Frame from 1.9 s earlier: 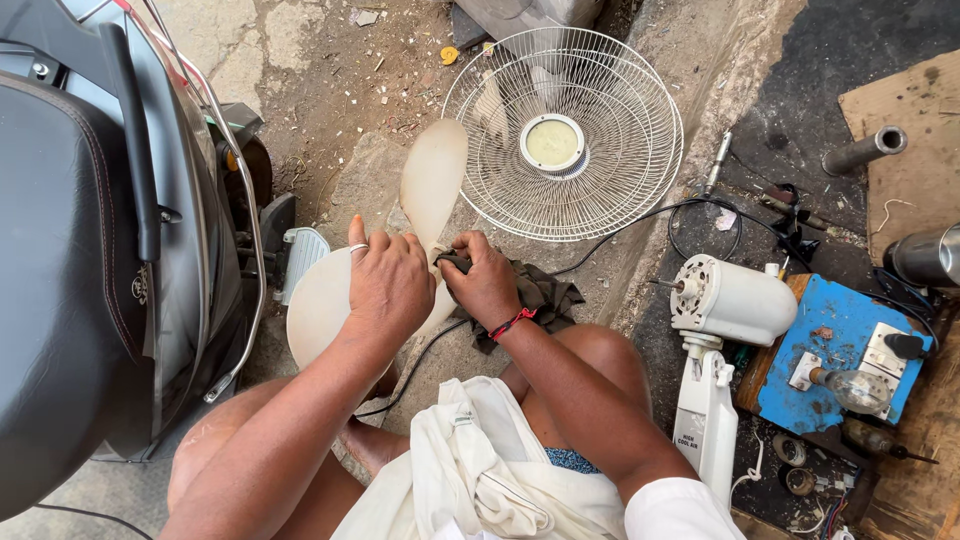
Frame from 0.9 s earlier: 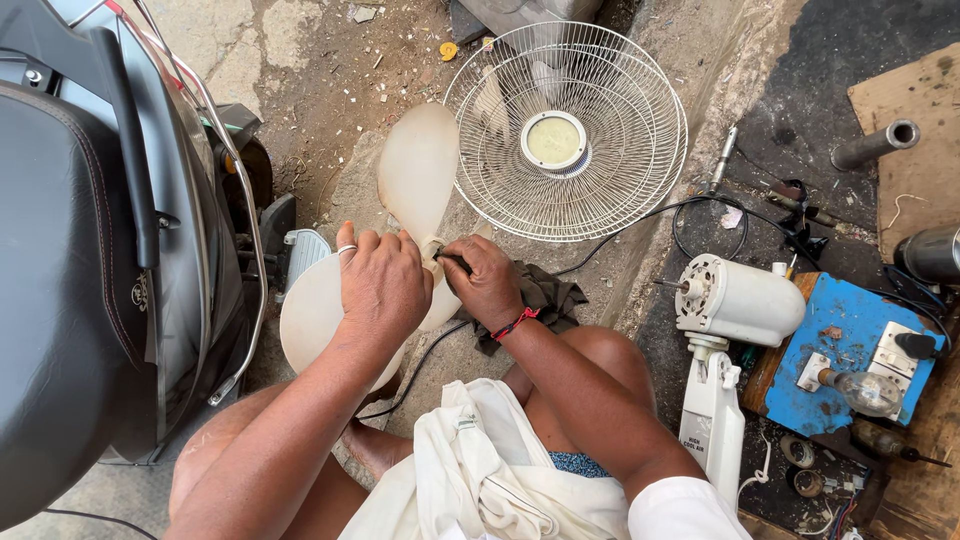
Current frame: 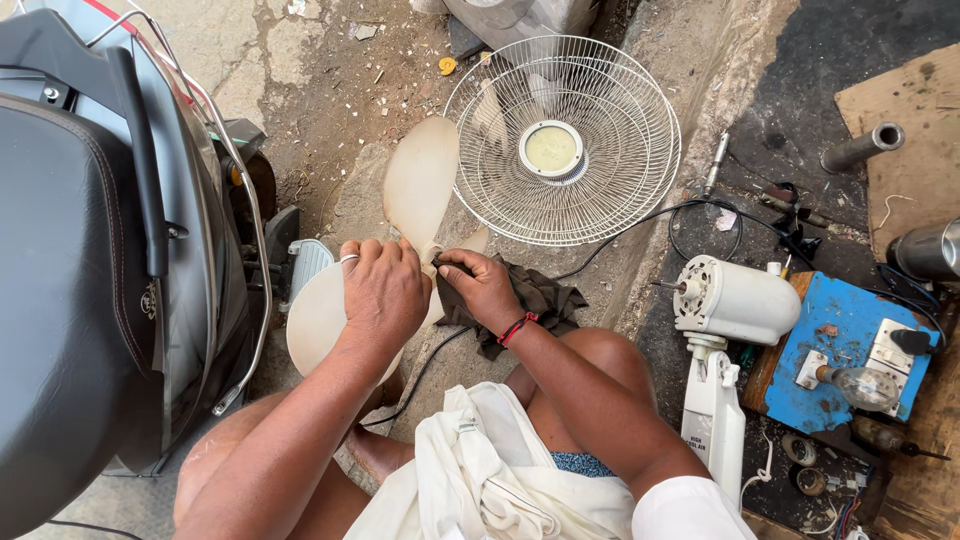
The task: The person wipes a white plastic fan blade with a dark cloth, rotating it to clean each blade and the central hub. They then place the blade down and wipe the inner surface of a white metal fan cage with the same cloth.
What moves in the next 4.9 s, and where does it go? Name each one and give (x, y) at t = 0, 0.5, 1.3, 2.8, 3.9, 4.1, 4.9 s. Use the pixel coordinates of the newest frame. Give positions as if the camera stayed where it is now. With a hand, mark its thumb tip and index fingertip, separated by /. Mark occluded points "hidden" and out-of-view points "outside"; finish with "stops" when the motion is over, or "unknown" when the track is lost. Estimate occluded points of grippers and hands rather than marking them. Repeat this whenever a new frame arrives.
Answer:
white plastic three-blade fan rotor: (425, 258) (416, 247) (417, 255) (432, 252) (439, 248) (441, 252) (427, 233)
left hand: (418, 272)/(401, 238) (406, 259)/(388, 248) (405, 262)/(390, 257) (423, 259)/(404, 252) (426, 262)/(414, 253) (427, 261)/(415, 254) (412, 241)/(399, 240)
right hand: (439, 270)/(435, 257) (469, 241)/(469, 230) (440, 276)/(430, 266) (450, 271)/(449, 258) (443, 288)/(438, 258) (459, 291)/(439, 271) (464, 278)/(456, 260)

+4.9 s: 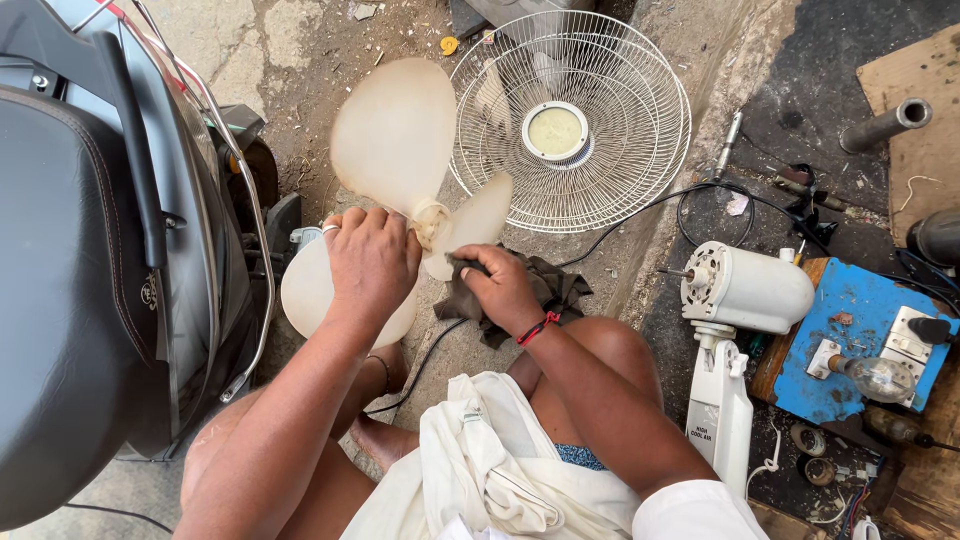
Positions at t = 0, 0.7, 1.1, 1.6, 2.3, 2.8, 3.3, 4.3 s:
white plastic three-blade fan rotor: (426, 225) (435, 224) (444, 217) (448, 210) (454, 207) stops
dark cloth: (522, 291) (533, 287) (537, 283) (540, 280) (542, 281) (541, 285) (544, 284) (555, 276)
left hand: (411, 234)/(398, 232) (421, 239)/(412, 228) (427, 234)/(418, 220) (428, 226)/(417, 209) (435, 223)/(424, 202) stops
right hand: (464, 270)/(456, 251) (441, 278)/(437, 252) (451, 270)/(447, 243) (455, 269)/(451, 250) (469, 253)/(464, 234) (474, 241)/(472, 228) (469, 244)/(477, 234) (462, 253)/(454, 231)

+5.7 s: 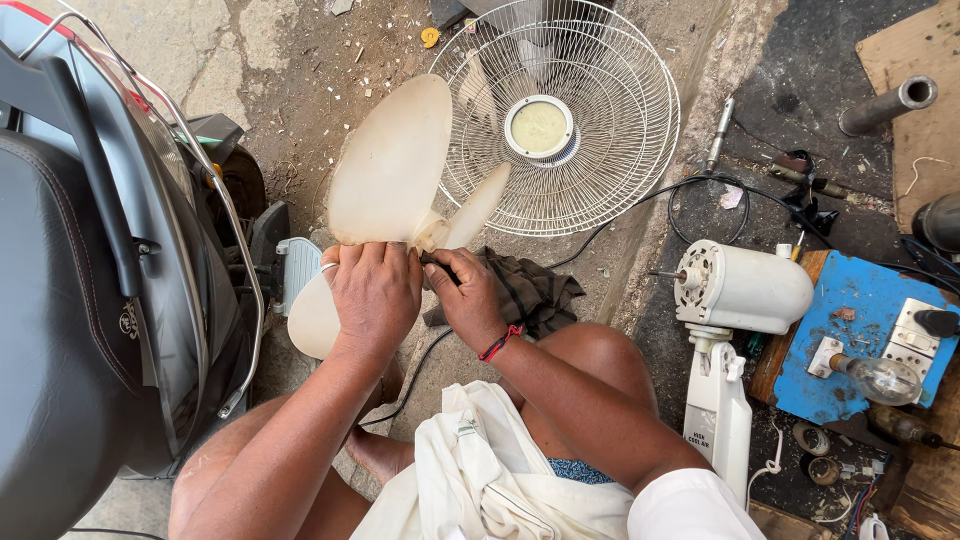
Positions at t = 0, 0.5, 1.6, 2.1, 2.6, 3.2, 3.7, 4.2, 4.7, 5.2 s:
white plastic three-blade fan rotor: (426, 234) (428, 231) (435, 228) (417, 222) (429, 228) (443, 234) (431, 225) (414, 213) (428, 225) (440, 228)
left hand: (411, 254)/(402, 238) (413, 250)/(402, 238) (422, 248)/(409, 237) (407, 242)/(394, 235) (415, 249)/(405, 236) (432, 260)/(426, 242) (418, 245)/(408, 224) (405, 234)/(385, 217) (415, 248)/(404, 235) (426, 248)/(414, 229)
right hand: (429, 268)/(428, 258) (435, 266)/(433, 254) (435, 260)/(439, 255) (432, 269)/(425, 247) (435, 263)/(441, 251) (449, 258)/(445, 254) (436, 254)/(435, 240) (452, 264)/(448, 250) (424, 271)/(425, 261) (433, 272)/(416, 249)

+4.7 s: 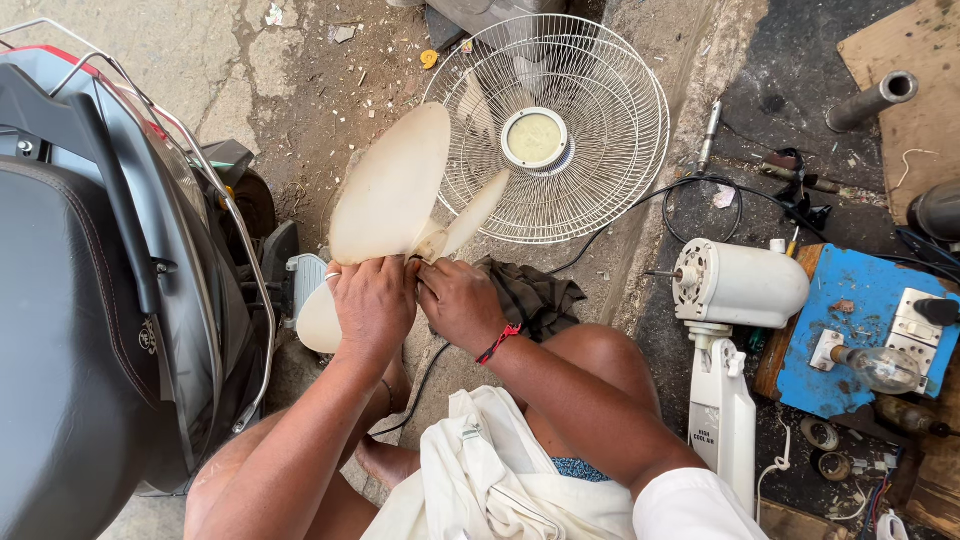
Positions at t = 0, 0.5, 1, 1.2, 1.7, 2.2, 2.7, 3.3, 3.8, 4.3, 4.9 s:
white plastic three-blade fan rotor: (425, 243) (434, 245) (428, 246) (431, 247) (437, 251) (418, 231) (396, 225) (414, 239) (428, 243) (425, 243) (434, 246)
dark cloth: (523, 297) (515, 300) (518, 300) (516, 302) (526, 299) (516, 300) (501, 311) (512, 302) (521, 300) (511, 302) (519, 302)
left hand: (413, 264)/(403, 252) (423, 264)/(411, 247) (408, 262)/(403, 247) (412, 266)/(407, 253) (415, 272)/(409, 252) (393, 252)/(387, 233) (369, 240)/(368, 233) (391, 256)/(386, 239) (405, 265)/(398, 238) (404, 260)/(396, 239) (414, 266)/(406, 249)
right hand: (422, 285)/(423, 276) (431, 286)/(415, 265) (421, 291)/(417, 262) (424, 291)/(407, 268) (438, 305)/(423, 269) (445, 299)/(430, 280) (465, 284)/(445, 272) (444, 298)/(423, 275) (430, 298)/(417, 266) (448, 281)/(423, 277) (431, 284)/(442, 277)

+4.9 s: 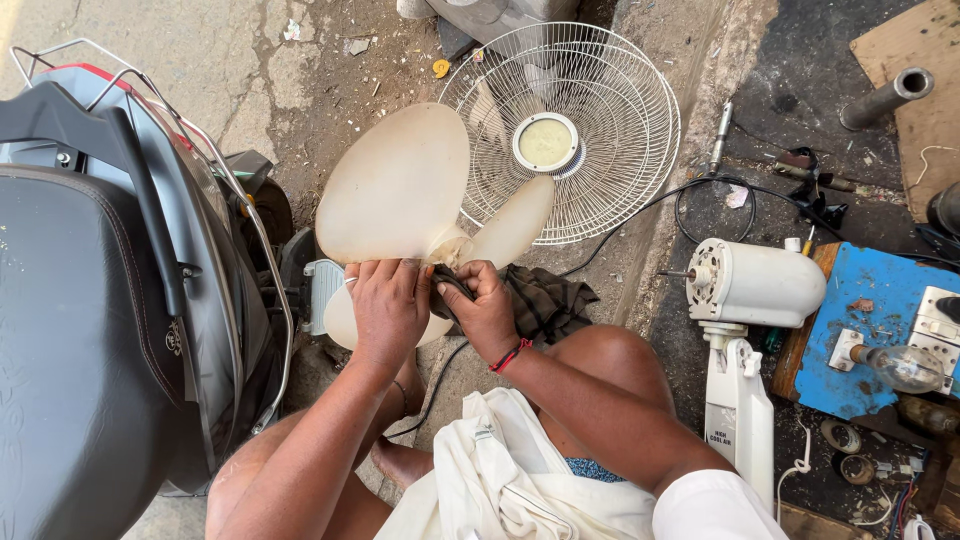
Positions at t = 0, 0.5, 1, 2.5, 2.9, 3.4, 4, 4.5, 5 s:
white plastic three-blade fan rotor: (446, 249) (444, 251) (441, 266) (426, 229) (415, 235) (390, 240) (368, 236) (368, 262) (379, 291)
dark cloth: (530, 303) (534, 302) (535, 301) (518, 304) (504, 299) (502, 296) (522, 305) (536, 295) (528, 302)
left hand: (426, 268)/(419, 252) (426, 269)/(419, 249) (431, 288)/(428, 272) (403, 249)/(397, 251) (394, 248)/(387, 249) (373, 247)/(364, 248) (350, 235)/(340, 247) (359, 259)/(345, 263) (361, 284)/(361, 285)
right hand: (443, 286)/(454, 280) (433, 289)/(433, 270) (429, 301)/(436, 297) (460, 292)/(443, 278) (494, 253)/(486, 235) (509, 231)/(500, 216) (541, 266)/(556, 271) (503, 293)/(492, 284) (514, 276)/(520, 272)

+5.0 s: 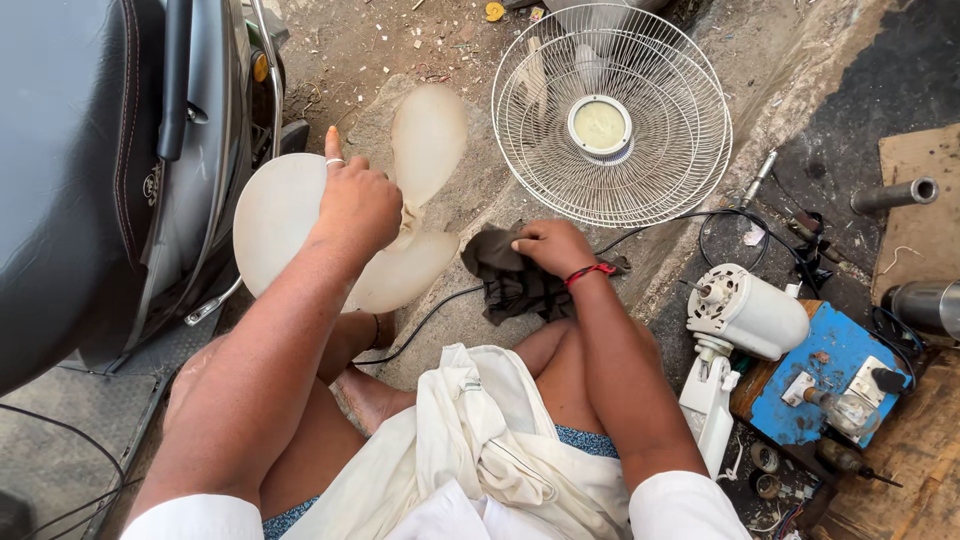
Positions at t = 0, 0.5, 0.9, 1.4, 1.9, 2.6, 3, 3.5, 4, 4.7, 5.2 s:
white plastic three-blade fan rotor: (393, 220) (407, 240) (414, 254) (425, 251) (428, 245) (415, 241) (422, 241) (419, 241) (417, 229) (443, 182) (392, 128)
dark cloth: (522, 276) (531, 257) (529, 261) (532, 273) (524, 274) (533, 262) (537, 273) (530, 264) stops
left hand: (378, 207)/(376, 209) (415, 226)/(404, 230) (437, 244)/(423, 240) (447, 252)/(433, 248) (447, 252)/(436, 240) (428, 236)/(420, 227) (439, 248)/(428, 240) (432, 243)/(427, 238) (433, 223)/(429, 215) (442, 159)/(426, 158) (374, 97)/(365, 115)
right hand: (517, 248)/(522, 247) (570, 209)/(559, 192) (497, 229)/(498, 215) (469, 244)/(470, 231) (487, 237)/(486, 226) (544, 204)/(542, 188) (468, 232)/(469, 222) (524, 200)/(519, 188) (547, 179)/(540, 169) (519, 193)/(512, 182) (532, 210)/(523, 203)

